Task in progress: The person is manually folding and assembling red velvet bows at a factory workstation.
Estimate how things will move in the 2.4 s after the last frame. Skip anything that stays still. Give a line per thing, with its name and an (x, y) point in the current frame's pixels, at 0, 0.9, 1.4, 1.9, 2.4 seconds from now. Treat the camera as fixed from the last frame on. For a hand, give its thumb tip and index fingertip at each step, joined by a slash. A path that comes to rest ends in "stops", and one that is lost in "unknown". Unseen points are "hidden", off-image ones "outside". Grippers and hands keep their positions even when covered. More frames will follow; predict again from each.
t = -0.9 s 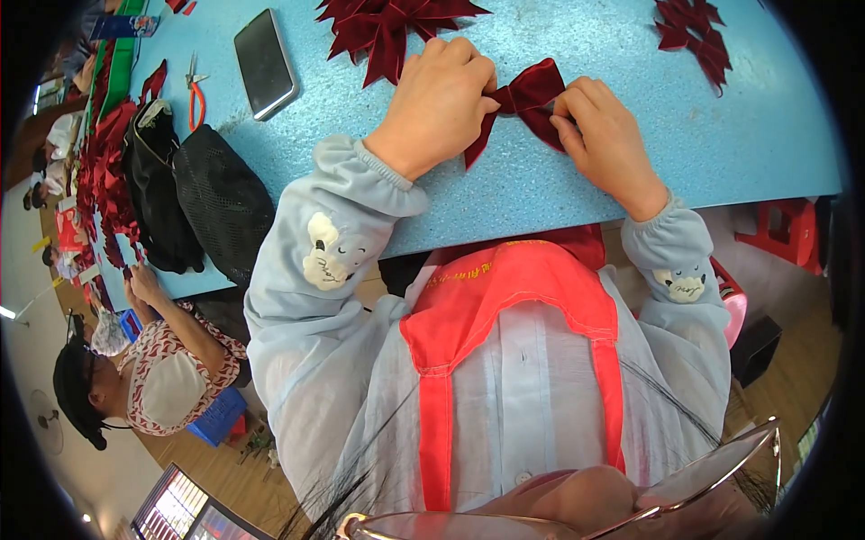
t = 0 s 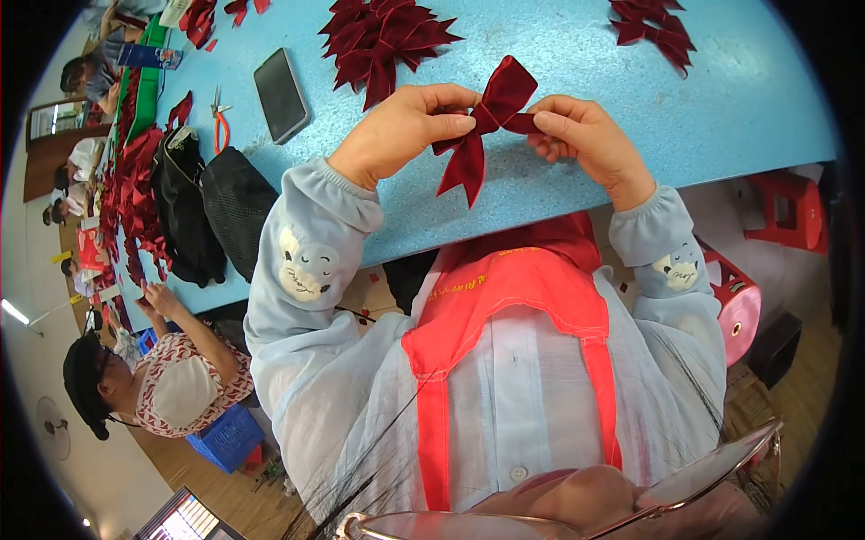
left hand: (472, 122)/(483, 107) (497, 124)/(498, 126) (498, 130)/(492, 126) (464, 120)/(472, 116) (467, 123)/(474, 123)
right hand: (543, 123)/(525, 116) (535, 121)/(527, 104) (533, 115)/(517, 94) (528, 109)/(517, 91) (502, 135)/(496, 128)

